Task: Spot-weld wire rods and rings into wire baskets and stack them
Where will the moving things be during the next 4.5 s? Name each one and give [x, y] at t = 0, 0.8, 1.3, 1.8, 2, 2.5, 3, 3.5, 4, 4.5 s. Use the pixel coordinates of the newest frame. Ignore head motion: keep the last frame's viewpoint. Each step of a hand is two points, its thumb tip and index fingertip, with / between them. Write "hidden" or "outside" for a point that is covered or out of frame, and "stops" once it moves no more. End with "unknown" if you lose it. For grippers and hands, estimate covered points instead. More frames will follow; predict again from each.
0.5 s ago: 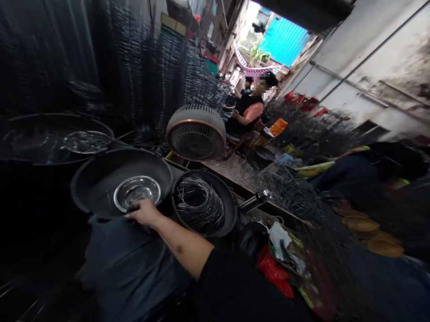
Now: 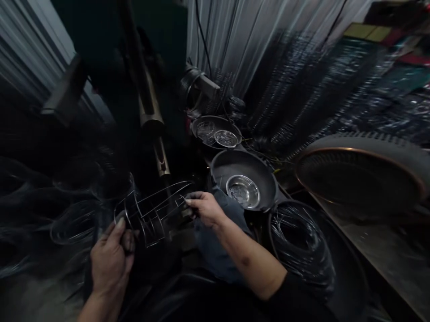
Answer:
wire basket with loop handle: [149, 213] [139, 198] [138, 187] [137, 186] [137, 187] [135, 188] [135, 186] [57, 247] outside hidden
small bent wire piece: [181, 201] [165, 184] [161, 169] [161, 168] [162, 168] [162, 169] [161, 163] [107, 215] hidden hidden
left hand: [128, 217]/[129, 227] [126, 204]/[125, 201] [123, 189]/[122, 188] [124, 187]/[122, 186] [123, 186]/[123, 185] [123, 187]/[122, 185] [119, 180]/[120, 181] [1, 275]/[13, 263] unknown
right hand: [185, 201]/[188, 202] [165, 184]/[169, 187] [163, 171]/[168, 173] [163, 170]/[167, 171] [164, 170]/[168, 172] [175, 169]/[175, 165] [176, 159]/[171, 159] [177, 205]/[172, 202] unknown

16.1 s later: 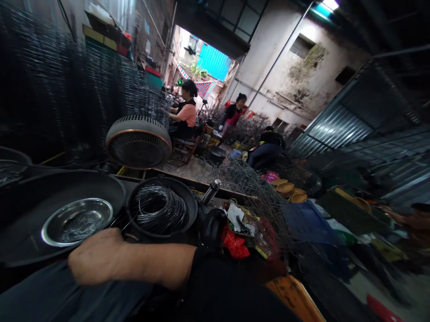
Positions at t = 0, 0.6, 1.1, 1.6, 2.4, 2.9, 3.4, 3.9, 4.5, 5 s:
right hand: [84, 270]/[90, 275] outside unknown

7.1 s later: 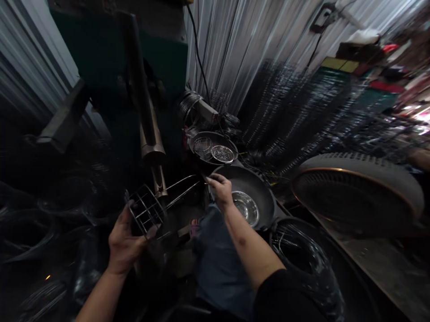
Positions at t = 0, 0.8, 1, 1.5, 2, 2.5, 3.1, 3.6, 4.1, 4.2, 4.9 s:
round wire basket: hidden [155, 266] [165, 250] [148, 248] [150, 251] [161, 228] [157, 210] [154, 204] stops
U-shaped wire rod: [187, 185] [177, 217] [194, 229] [185, 205] [183, 204] [188, 196] [183, 182] [179, 176] [181, 172] [181, 172] [177, 170]
small bent wire piece: hidden hidden hidden hidden [166, 232] [179, 200] [167, 191] [163, 188] stops
right hand: [206, 178]/[207, 177] [178, 299]/[174, 277] [177, 289]/[176, 280] [162, 267]/[161, 260] [165, 224]/[168, 220] [179, 193]/[184, 194] [173, 178]/[178, 181] [169, 171]/[176, 175] stops

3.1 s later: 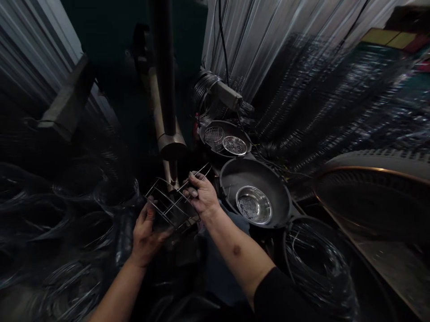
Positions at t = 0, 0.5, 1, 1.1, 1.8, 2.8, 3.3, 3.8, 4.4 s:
round wire basket: [170, 206] [167, 198] [169, 196] [169, 196] [167, 198] [162, 193] [162, 206] [175, 263] [181, 295]
U-shaped wire rod: [198, 176] [194, 170] [196, 166] [196, 165] [192, 163] [193, 160] [193, 165] [177, 212] [185, 232]
small bent wire piece: [181, 186] [177, 182] [179, 180] [179, 180] [180, 181] [179, 175] [178, 186] hidden hidden
left hand: [173, 224]/[152, 199] [173, 217]/[149, 193] [172, 213]/[150, 190] [173, 213]/[152, 189] unknown
right hand: [188, 171]/[193, 175] [184, 163]/[190, 168] [183, 163]/[189, 167] [184, 163]/[189, 170] [187, 166]/[192, 169] [183, 158]/[188, 164] [181, 170]/[187, 173] [142, 290]/[138, 279] [203, 228]/[195, 227]

